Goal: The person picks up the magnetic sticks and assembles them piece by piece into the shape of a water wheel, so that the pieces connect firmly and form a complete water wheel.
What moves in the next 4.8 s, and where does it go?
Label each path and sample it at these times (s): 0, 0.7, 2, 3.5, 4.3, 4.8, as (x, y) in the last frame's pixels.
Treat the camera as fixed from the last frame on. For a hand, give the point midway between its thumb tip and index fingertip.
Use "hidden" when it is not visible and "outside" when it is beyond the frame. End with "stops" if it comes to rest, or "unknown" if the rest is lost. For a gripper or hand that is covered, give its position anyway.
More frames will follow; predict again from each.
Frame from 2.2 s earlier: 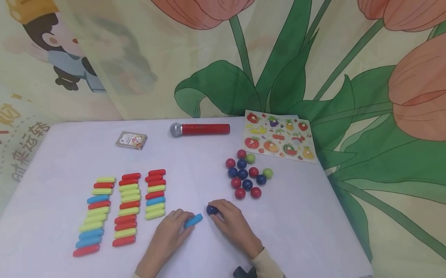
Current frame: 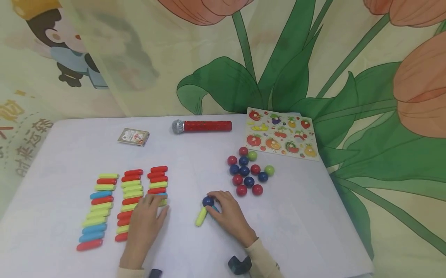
blue magnetic stick: (211, 214) (217, 207) (217, 207) hidden (211, 190) (211, 190)
yellow-green magnetic stick: (201, 217) (206, 218) (209, 220) (213, 212) (212, 204) (214, 202)
yellow-green magnetic stick: (160, 203) (190, 210) (197, 216) (202, 221) (210, 213) (215, 209)
blue magnetic stick: (160, 196) (160, 196) (176, 205) (190, 213) (197, 216) (202, 218)
red magnetic stick: (157, 191) (157, 191) (157, 191) (160, 192) (180, 206) (193, 206)
left hand: (167, 205) (188, 214) (177, 208) (161, 198) (182, 208) (193, 208)

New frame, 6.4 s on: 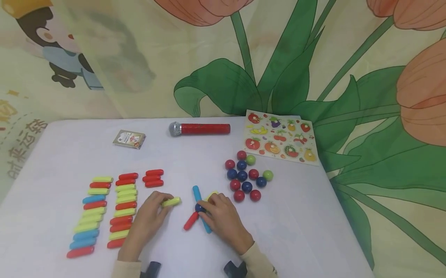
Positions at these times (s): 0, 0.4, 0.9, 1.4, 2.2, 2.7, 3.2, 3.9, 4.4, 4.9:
blue magnetic stick: (206, 225) (208, 221) (210, 216) (210, 216) (210, 216) (210, 216) (210, 216) (214, 222) (210, 224) (205, 221)
yellow-green magnetic stick: (171, 202) (183, 211) (186, 212) (185, 212) (185, 212) (185, 212) (185, 212) (181, 213) (179, 212) (181, 206)
red magnetic ball: (239, 196) (239, 196) (239, 196) (239, 196) (239, 196) (239, 196) (236, 198) (233, 201) (226, 202) (225, 204)
left hand: (171, 204) (183, 212) (183, 211) (154, 193) (152, 191) (154, 190) (156, 189) (217, 204) (216, 206) (200, 207)
right hand: (197, 210) (197, 209) (198, 209) (200, 209) (199, 209) (200, 208) (221, 197) (228, 203) (223, 203) (251, 197)

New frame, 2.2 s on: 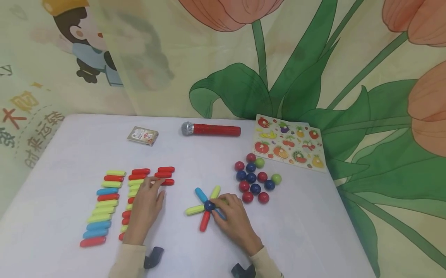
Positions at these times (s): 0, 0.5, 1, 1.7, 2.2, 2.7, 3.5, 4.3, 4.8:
blue magnetic stick: (201, 195) (201, 195) (201, 195) (200, 192) (200, 192) (200, 191) (212, 189) (213, 193) (221, 205)
yellow-green magnetic stick: (215, 192) (215, 192) (215, 192) (218, 189) (217, 190) (215, 194) (222, 203) (221, 206) (214, 220)
yellow-green magnetic stick: hidden hidden (223, 202) (226, 202) (225, 204) (221, 205) (220, 218) (217, 218) hidden
blue magnetic stick: (220, 214) (220, 214) (220, 214) (223, 221) (220, 223) (215, 220) hidden (201, 227) (195, 216)
red magnetic stick: (205, 221) (205, 221) (205, 221) hidden hidden hidden (187, 212) hidden hidden
yellow-green magnetic stick: (194, 210) (194, 210) (194, 210) (191, 210) (189, 210) (191, 203) (193, 193) (196, 193) (213, 190)
red magnetic ball: (247, 198) (247, 198) (245, 199) (242, 201) (235, 203) (234, 204) (228, 226) (226, 230) (194, 235)
red magnetic ball: (263, 198) (263, 198) (263, 198) (263, 198) (263, 198) (263, 198) (238, 202) (235, 205) (219, 232)
dark blue magnetic ball: (255, 189) (255, 189) (255, 189) (255, 189) (255, 189) (255, 189) (255, 189) (255, 192) (243, 202)
left hand: (163, 188) (165, 187) (167, 186) (227, 203) (225, 206) (210, 206) (222, 205) (208, 206) (212, 204)
right hand: (209, 207) (210, 207) (231, 197) (237, 203) (232, 203) (259, 199) (234, 203) (250, 192) (239, 204)

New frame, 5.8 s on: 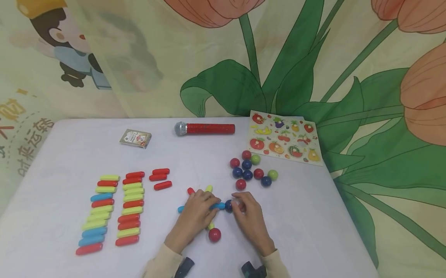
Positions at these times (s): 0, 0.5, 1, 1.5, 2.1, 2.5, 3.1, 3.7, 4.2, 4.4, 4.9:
blue magnetic stick: (218, 206) (217, 206) (215, 213) (215, 221) (216, 223) (213, 220) (212, 220) (203, 224) stops
yellow-green magnetic stick: (211, 225) (208, 220) (201, 223) hidden hidden hidden hidden (181, 205) (186, 205) (185, 205) (187, 202)
yellow-green magnetic stick: hidden hidden hidden (182, 209) (184, 209) hidden hidden (195, 190) stops
blue magnetic stick: (182, 209) (185, 203) (188, 198) (191, 192) (193, 192) (194, 192) (195, 193) (213, 192) stops
red magnetic stick: (192, 192) (191, 191) (200, 190) (208, 188) (210, 189) (210, 191) (209, 193) (218, 204) stops
yellow-green magnetic stick: (209, 189) (208, 192) (213, 197) (219, 202) (222, 205) (219, 205) (218, 206) (213, 219) stops
red magnetic ball: (189, 237) (189, 238) (180, 224) (172, 212) (174, 211) (172, 211) (172, 209) (189, 184) stops
red magnetic ball: (215, 235) (215, 235) (199, 239) hidden hidden hidden hidden (174, 204) stops
dark blue magnetic ball: (230, 205) (230, 206) (227, 220) (221, 229) (221, 232) (221, 232) (220, 233) (198, 239) stops
red magnetic ball: (240, 185) (240, 185) (239, 191) (236, 199) (232, 202) (232, 203) (232, 204) (222, 232) stops
dark blue magnetic ball: (247, 175) (247, 175) (247, 175) (247, 175) (247, 175) (247, 175) (246, 182) (236, 197) (236, 201) stops
left hand: (217, 207) (206, 207) (207, 209) (219, 205) (221, 206) (212, 204) (207, 206) (210, 206) (221, 204) (221, 205) (212, 203)
right hand: (231, 199) (236, 187) (234, 192) (232, 200) (229, 201) (237, 193) (242, 184) (232, 198) (232, 201) (231, 201) (247, 191)

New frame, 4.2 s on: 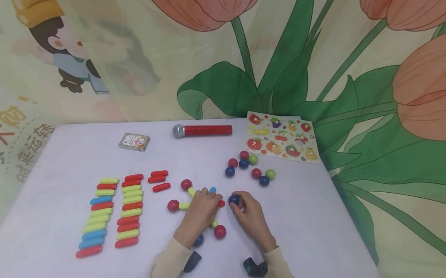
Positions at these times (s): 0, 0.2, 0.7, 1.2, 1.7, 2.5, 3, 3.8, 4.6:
blue magnetic stick: (201, 226) (201, 227) (201, 228) (201, 228) hidden hidden hidden (190, 212) (196, 212)
yellow-green magnetic stick: (184, 206) (184, 206) (185, 203) (186, 199) (187, 196) (192, 191) (192, 191) (194, 195) (206, 198)
yellow-green magnetic stick: (192, 192) (192, 193) (192, 192) (192, 192) (200, 190) (207, 186) (207, 186) (206, 190) (218, 199)
blue magnetic stick: (212, 192) (212, 191) (211, 194) (210, 195) (215, 200) (220, 200) (218, 201) hidden hidden
red magnetic stick: (220, 204) (220, 204) (219, 205) (217, 205) (216, 211) (217, 217) (216, 217) hidden hidden
yellow-green magnetic stick: (215, 223) (215, 223) (212, 221) (211, 220) (205, 223) hidden hidden (200, 221) (201, 226)
red magnetic stick: (161, 187) (161, 187) (161, 187) (161, 187) (161, 187) (161, 187) (161, 187) (161, 187) (170, 189)
red magnetic ball: (186, 185) (187, 185) (187, 186) (187, 185) (199, 180) (208, 179) (209, 179) (209, 179) (224, 189)
red magnetic ball: (173, 206) (173, 206) (173, 206) (172, 206) (179, 191) (186, 185) (187, 184) (187, 185) (203, 186)
dark blue magnetic ball: (198, 240) (198, 241) (197, 240) (197, 241) (189, 235) (177, 225) (176, 225) (178, 218) (180, 211)
red magnetic ball: (220, 232) (219, 232) (220, 233) (219, 233) (205, 239) (198, 239) (197, 238) (197, 237) (192, 241)
dark blue magnetic ball: (233, 201) (233, 200) (230, 203) (230, 203) (229, 216) (226, 225) (227, 225) hidden (222, 244)
dark blue magnetic ball: (264, 181) (264, 181) (264, 181) (263, 182) (241, 192) (233, 198) (232, 198) (231, 199) hidden
left hand: (219, 204) (219, 205) (210, 203) (205, 208) (205, 209) (219, 201) (216, 201) (188, 216) (171, 191)
right hand: (230, 201) (229, 201) (245, 191) (259, 184) (240, 193) (231, 199) (229, 199) (199, 211) (206, 215)

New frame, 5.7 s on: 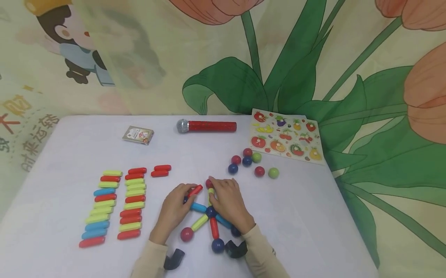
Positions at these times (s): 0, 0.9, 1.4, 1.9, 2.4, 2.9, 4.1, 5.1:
blue magnetic stick: (199, 208) (199, 208) (198, 206) (202, 216) (201, 216) (201, 216) (199, 216) (215, 231)
yellow-green magnetic stick: (210, 195) (210, 197) (210, 197) (207, 202) (207, 202) (207, 202) (204, 201) (204, 219)
yellow-green magnetic stick: hidden hidden (223, 200) (220, 198) (220, 201) (220, 201) (219, 198) (209, 204)
blue magnetic stick: (223, 221) (220, 219) (218, 218) (223, 217) (228, 215) (228, 215) hidden (228, 199)
red magnetic stick: (215, 228) (215, 228) (214, 229) (219, 228) (224, 227) (224, 227) hidden hidden
yellow-green magnetic stick: (200, 223) (200, 223) (200, 223) (212, 229) (211, 229) (211, 229) (210, 230) hidden
red magnetic stick: (195, 191) (198, 191) (197, 191) (193, 206) (191, 207) hidden (191, 203) (200, 235)
red magnetic stick: (160, 174) (161, 174) (187, 179) (193, 199) (210, 185) (210, 187) (210, 188) (194, 210)
red magnetic stick: (162, 168) (162, 168) (162, 168) (162, 168) (162, 168) (162, 168) (198, 179) (210, 186)
red magnetic ball: hidden hidden (231, 192) (224, 185) (223, 185) (227, 186) (224, 185) (198, 192)
red magnetic ball: (210, 184) (209, 183) (209, 183) (200, 190) (200, 188) hidden (197, 190) (190, 223)
dark blue magnetic ball: (186, 200) (185, 200) (185, 200) (186, 219) (185, 218) (185, 218) (183, 218) (212, 248)
red magnetic ball: (187, 234) (187, 234) (186, 235) (207, 247) (206, 247) (206, 247) (205, 247) hidden
dark blue magnetic ball: (218, 246) (218, 246) (218, 246) (232, 243) (232, 241) (232, 241) (229, 244) (247, 208)
dark blue magnetic ball: (236, 230) (236, 230) (236, 230) (236, 230) (236, 230) (236, 230) (247, 215) (236, 191)
left hand: (195, 193) (169, 177) (185, 182) (193, 200) (209, 187) (210, 189) (198, 179) (210, 187)
right hand: (208, 187) (211, 201) (208, 215) (213, 214) (218, 188) (223, 188) (209, 215) (212, 216)

